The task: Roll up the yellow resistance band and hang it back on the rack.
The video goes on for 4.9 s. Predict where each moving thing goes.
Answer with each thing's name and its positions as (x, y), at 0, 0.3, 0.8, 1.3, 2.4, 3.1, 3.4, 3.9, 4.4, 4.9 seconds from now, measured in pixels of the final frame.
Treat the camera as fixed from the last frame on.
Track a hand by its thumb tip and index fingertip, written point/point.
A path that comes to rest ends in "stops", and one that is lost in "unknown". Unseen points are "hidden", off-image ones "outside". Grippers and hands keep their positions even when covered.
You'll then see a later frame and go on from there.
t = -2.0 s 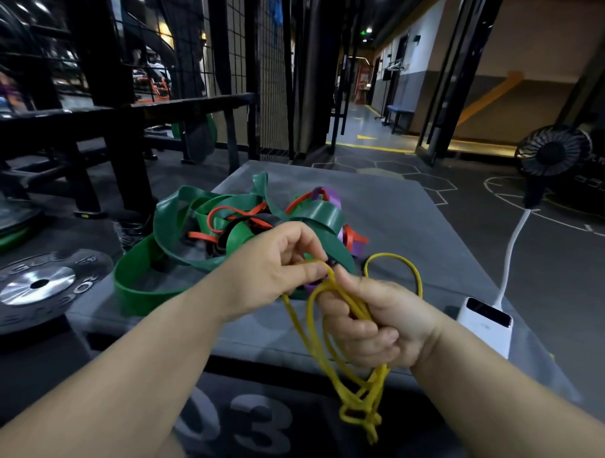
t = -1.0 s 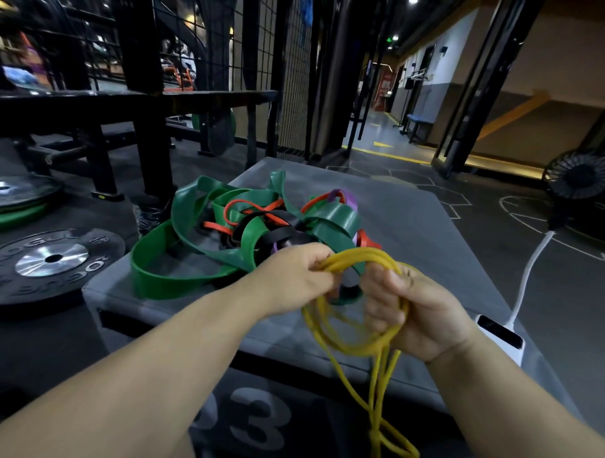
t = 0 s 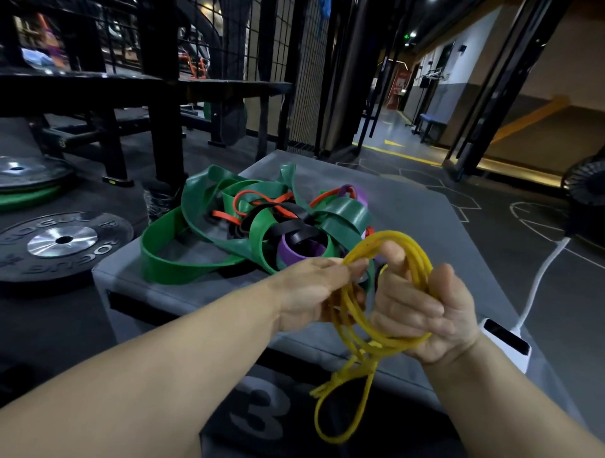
yellow resistance band: (371, 316) (382, 311) (407, 313) (409, 310) (364, 332) (380, 312) (376, 309) (419, 290) (473, 289) (378, 331)
left hand: (371, 260)/(366, 281) (378, 272)/(376, 293) (362, 311)/(362, 312) (368, 318)/(366, 322) (374, 248)/(371, 261) (379, 259)/(370, 272) (372, 268)/(374, 269) (367, 337)/(363, 337) (347, 297)/(337, 300) (381, 264)/(378, 258)
right hand: (397, 254)/(349, 245) (435, 211)/(424, 241) (497, 201)/(471, 183) (525, 205)/(510, 193) (379, 247)/(381, 287) (403, 244)/(383, 244) (401, 238)/(382, 238) (492, 210)/(482, 210) (544, 210)/(545, 207) (411, 236)/(356, 298)

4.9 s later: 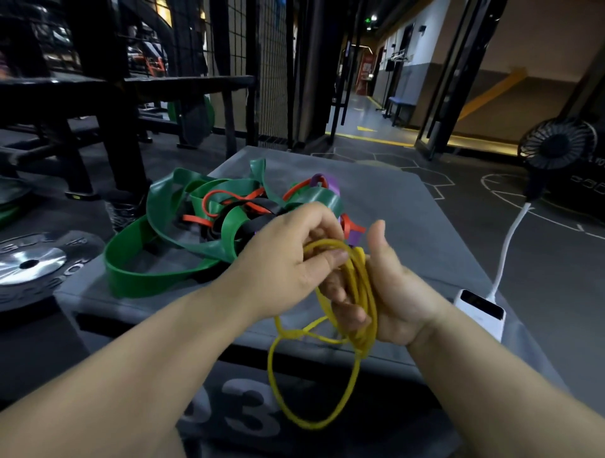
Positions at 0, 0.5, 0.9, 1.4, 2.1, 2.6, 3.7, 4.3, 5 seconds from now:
yellow resistance band: (350, 316) (323, 323) (337, 332) (393, 277) (355, 318) (337, 328) (427, 262) (363, 290) (359, 299)
left hand: (348, 249)/(344, 244) (341, 235)/(346, 246) (361, 263)/(338, 270) (352, 324)/(337, 324) (357, 282)/(353, 288) (339, 265)/(321, 258) (327, 335)/(338, 291) (318, 239)/(347, 244) (335, 293)/(330, 238)
right hand: (371, 217)/(326, 286) (332, 256)/(328, 291) (336, 269)/(326, 304) (432, 186)/(440, 211) (342, 243)/(327, 293) (332, 278)/(345, 301) (461, 192)/(460, 209) (361, 259)/(347, 275) (360, 277)/(348, 276)

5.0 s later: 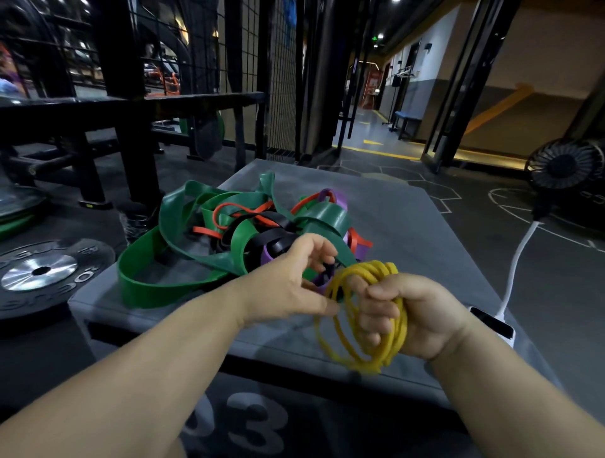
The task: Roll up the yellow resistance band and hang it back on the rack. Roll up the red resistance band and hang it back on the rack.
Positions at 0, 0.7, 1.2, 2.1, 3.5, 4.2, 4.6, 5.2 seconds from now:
yellow resistance band: (369, 316) (340, 297) (357, 283) (190, 293) hidden hidden hidden hidden
left hand: (344, 309)/(340, 254) (342, 269)/(339, 272) (353, 304)/(335, 286) (192, 237)/(181, 254) unknown
right hand: (370, 295)/(358, 293) (353, 305)/(343, 287) (369, 260)/(374, 261) (212, 283)/(221, 269) unknown

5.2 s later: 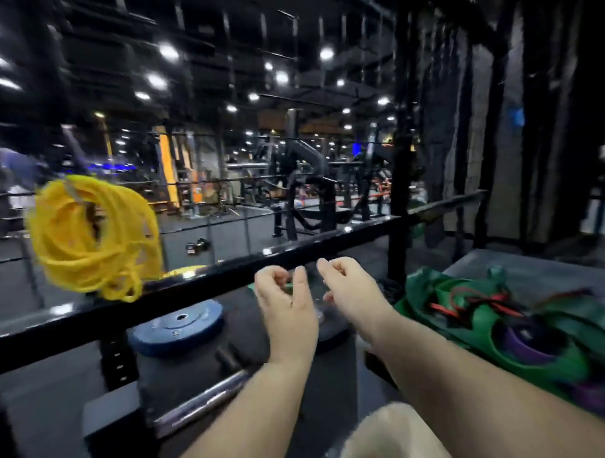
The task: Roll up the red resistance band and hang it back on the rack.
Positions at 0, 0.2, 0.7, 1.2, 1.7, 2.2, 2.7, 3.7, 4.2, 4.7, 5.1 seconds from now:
red resistance band: (477, 302) (477, 302) (477, 302) (484, 311) (481, 317) (505, 297) outside outside outside outside outside
left hand: (297, 267)/(287, 274) (409, 278)/(400, 283) (502, 305)/(485, 300) (463, 292)/(447, 295) (460, 302)/(456, 306) (473, 291)/(469, 291) outside/(588, 278) outside outside outside outside
right hand: (319, 256)/(322, 271) (423, 279)/(424, 293) outside (539, 284)/(545, 283) (493, 306)/(489, 306) (509, 289)/(520, 297) outside outside outside outside outside

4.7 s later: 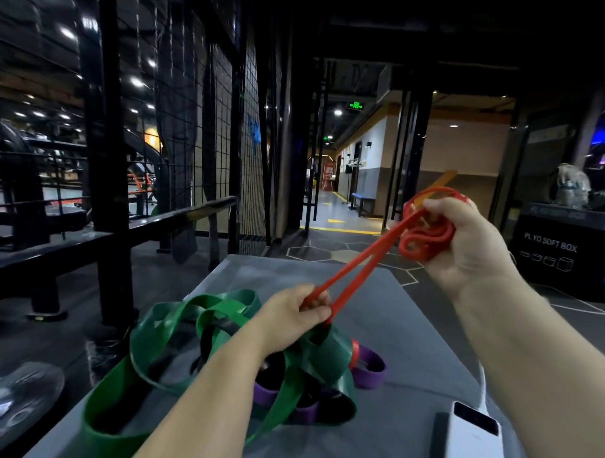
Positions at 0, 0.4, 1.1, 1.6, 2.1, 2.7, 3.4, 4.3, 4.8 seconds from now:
red resistance band: (416, 236) (371, 309) (325, 342) (333, 330) (401, 196) (394, 158) (398, 248) (391, 373) (406, 388)
tangled green resistance bands: (213, 364) (213, 364) (213, 364) (213, 364) (232, 355) (237, 381) stops
left hand: (329, 310)/(330, 308) (307, 284)/(320, 289) (305, 300)/(315, 289) (290, 292)/(306, 277) (292, 328)/(283, 324) (362, 303)/(313, 260) (334, 285)/(337, 305) (376, 344)/(366, 329) (353, 339)/(355, 336)
right hand: (417, 205)/(426, 197) (357, 289)/(358, 263) (289, 330)/(295, 316) (312, 304)/(319, 306) (398, 154)/(400, 162) (389, 99)/(400, 120) (369, 245)/(376, 229) (371, 343)/(368, 339) (391, 372)/(396, 365)

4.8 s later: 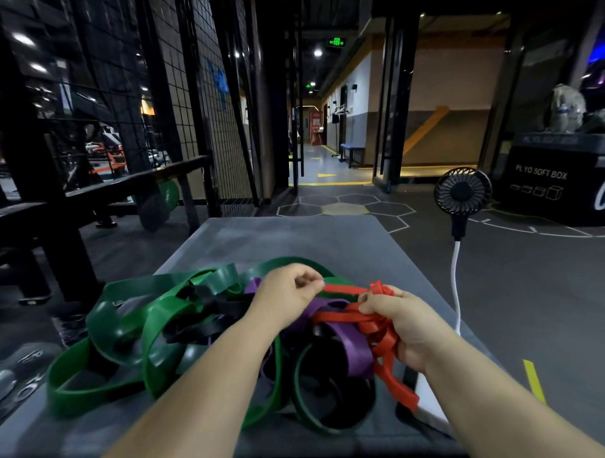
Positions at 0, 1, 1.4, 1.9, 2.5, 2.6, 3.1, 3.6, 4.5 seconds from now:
red resistance band: (373, 326) (391, 315) (416, 307) (423, 298) (446, 272) (432, 282) outside (338, 425) (368, 357)
purple resistance band: (340, 335) (319, 302) (260, 265) (284, 298) (269, 309) stops
left hand: (321, 284)/(322, 281) (304, 285)/(288, 290) (231, 240)/(229, 253) (268, 299)/(296, 299) (394, 296)/(396, 268) (386, 300)/(396, 272) (300, 336)/(303, 367) (297, 339)/(308, 344) (306, 424)/(310, 446)
right hand: (357, 312)/(360, 304) (379, 305)/(383, 297) (406, 282)/(411, 274) (420, 269)/(431, 259) (469, 232)/(481, 219) (478, 246)/(469, 225) (388, 424)/(352, 318) (327, 431)/(310, 431) (397, 233)/(387, 227)

